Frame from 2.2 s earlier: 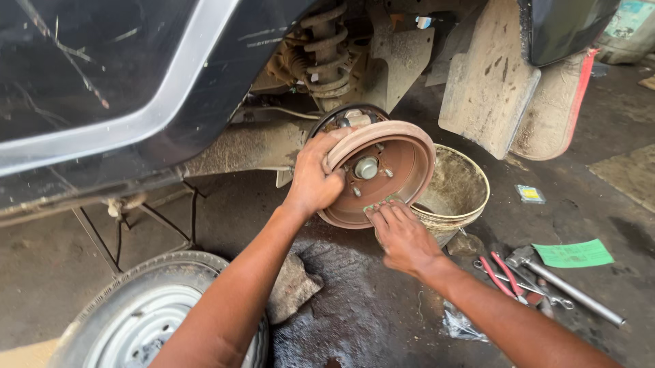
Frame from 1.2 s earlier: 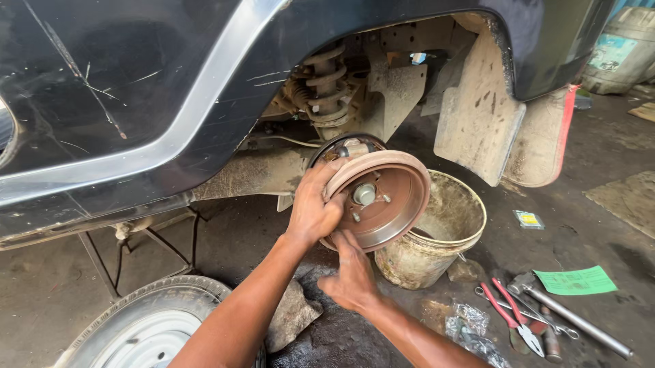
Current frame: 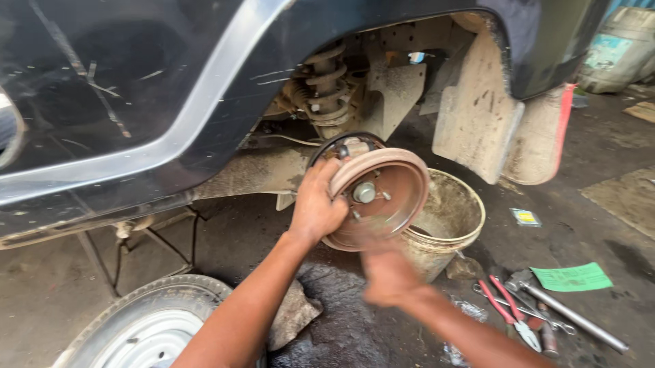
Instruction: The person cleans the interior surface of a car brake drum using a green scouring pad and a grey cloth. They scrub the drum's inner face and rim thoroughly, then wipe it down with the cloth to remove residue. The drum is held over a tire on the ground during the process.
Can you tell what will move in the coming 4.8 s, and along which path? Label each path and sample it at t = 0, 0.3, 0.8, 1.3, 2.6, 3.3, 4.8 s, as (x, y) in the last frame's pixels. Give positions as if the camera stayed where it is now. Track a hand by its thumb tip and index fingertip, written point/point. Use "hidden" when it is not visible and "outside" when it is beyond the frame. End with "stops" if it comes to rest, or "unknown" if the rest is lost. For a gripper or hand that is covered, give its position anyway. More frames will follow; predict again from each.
small green scouring pad: (370, 227) (372, 227) (376, 221) (346, 239) (352, 237) (349, 232) (340, 235)
left hand: (338, 195)/(345, 162) (332, 200)/(344, 165) (336, 197)/(347, 162) (335, 198)/(347, 163) (333, 195)/(342, 161) (336, 195)/(343, 160) (335, 212)/(334, 170)
right hand: (375, 281)/(361, 224) (399, 261)/(364, 217) (371, 279)/(365, 219) (364, 273)/(355, 251) (377, 245)/(353, 236) (367, 239)/(347, 234) (354, 279)/(342, 229)

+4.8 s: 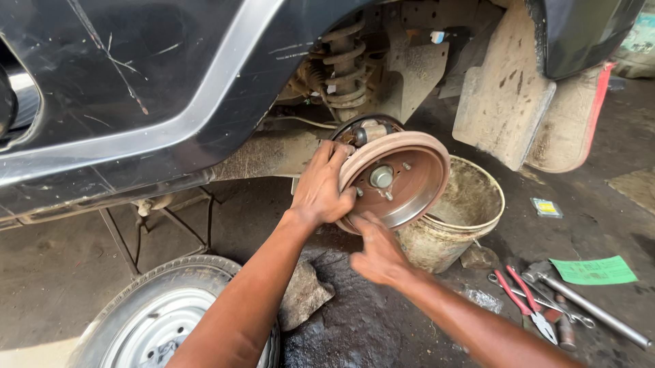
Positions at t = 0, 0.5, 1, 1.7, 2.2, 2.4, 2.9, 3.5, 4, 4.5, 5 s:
small green scouring pad: (356, 217) (385, 215) (377, 211) (400, 215) (378, 214) (373, 219) (403, 208) (366, 217) (403, 209) (392, 195) (373, 209)
left hand: (352, 192)/(352, 150) (352, 189)/(344, 147) (355, 189)/(349, 147) (354, 172)/(345, 127) (361, 166)/(343, 133) (360, 168)/(343, 136) (360, 171)/(345, 147) (362, 168)/(350, 143) (351, 171)/(357, 137) (355, 162)/(355, 145) (352, 168)/(358, 145)
right hand: (369, 261)/(358, 210) (404, 248)/(382, 204) (391, 267)/(376, 213) (417, 272)/(387, 209) (385, 279)/(376, 219) (395, 272)/(372, 215) (419, 232)/(388, 196) (381, 264)/(358, 213) (417, 216)/(398, 201) (402, 217)/(389, 193) (394, 228)/(367, 210)

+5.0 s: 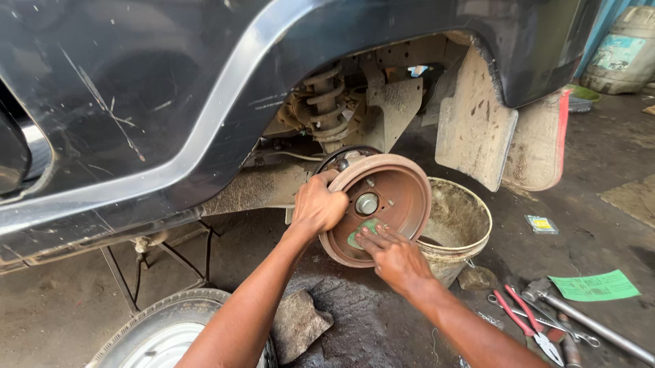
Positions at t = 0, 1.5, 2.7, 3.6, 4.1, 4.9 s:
rusty brake drum: (374, 211) (378, 207) (375, 209) (269, 306) (273, 333) (274, 338)
small green scouring pad: (363, 234) (348, 225) (405, 213) (298, 284) (295, 305) (255, 333)
left hand: (336, 198)/(342, 176) (337, 200)/(343, 179) (343, 203)/(343, 178) (218, 298)/(225, 311) (229, 311)/(219, 326) (225, 313)/(236, 321)
right hand: (384, 252)/(357, 235) (351, 232)/(345, 219) (404, 207)/(410, 203) (295, 279)/(304, 268) (288, 302)/(294, 294) (276, 326)/(253, 331)

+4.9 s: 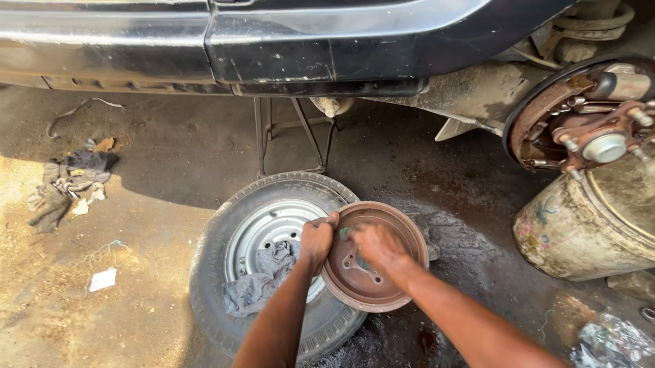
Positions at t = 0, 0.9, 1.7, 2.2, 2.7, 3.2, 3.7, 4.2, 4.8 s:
small green scouring pad: (354, 243) (350, 276) (349, 267) (355, 277) (342, 260) (346, 243) (347, 270) (353, 242) (352, 245)
right hand: (378, 246)/(352, 241) (370, 270)/(356, 274) (362, 284)/(351, 278) (351, 284)/(353, 263) (344, 248)/(355, 244) (355, 248)/(357, 240) (344, 258)/(353, 251) (361, 243)/(363, 237) (359, 245)/(358, 241)

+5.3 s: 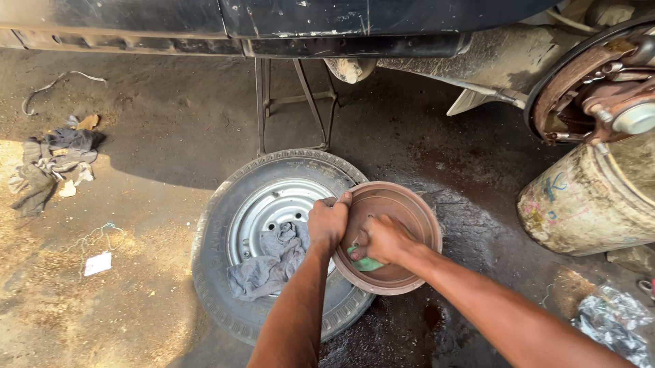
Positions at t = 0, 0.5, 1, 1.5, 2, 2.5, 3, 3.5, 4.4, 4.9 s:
small green scouring pad: (363, 259) (352, 246) (367, 271) (367, 263) (384, 268) (397, 271) (386, 274) (379, 272) (373, 270) (356, 246)
left hand: (346, 195)/(333, 204) (346, 194)/(336, 205) (346, 196)/(333, 204) (348, 195)/(331, 206) (341, 203)/(331, 210) (342, 202)/(329, 210) (347, 200)/(336, 209) (366, 189)/(344, 195) (344, 198)/(330, 206) (346, 198)/(332, 200)
right hand: (362, 252)/(368, 243) (360, 236)/(360, 231) (365, 259)/(365, 256) (371, 264)/(372, 250) (384, 265)/(386, 264) (392, 266)/(396, 259) (382, 274)/(384, 265) (373, 262)/(370, 253) (377, 255)/(372, 250) (358, 239)/(362, 235)

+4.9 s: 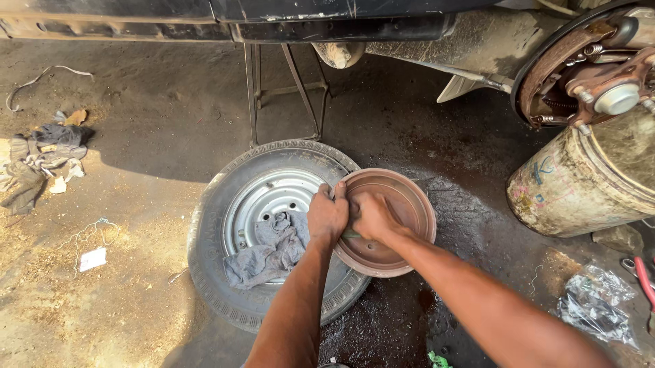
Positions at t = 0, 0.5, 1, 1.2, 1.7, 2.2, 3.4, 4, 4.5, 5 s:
small green scouring pad: (351, 232) (352, 223) (359, 215) (357, 226) (354, 227) (355, 220) (365, 208) (369, 196) (354, 207) (359, 206)
right hand: (353, 225)/(356, 220) (360, 219)/(357, 206) (353, 214)/(360, 205) (353, 221)/(364, 209) (357, 214)/(353, 208) (365, 220)/(353, 205) (360, 228)/(364, 220) (386, 220)/(386, 204) (375, 236)/(351, 210) (387, 228)/(358, 219)

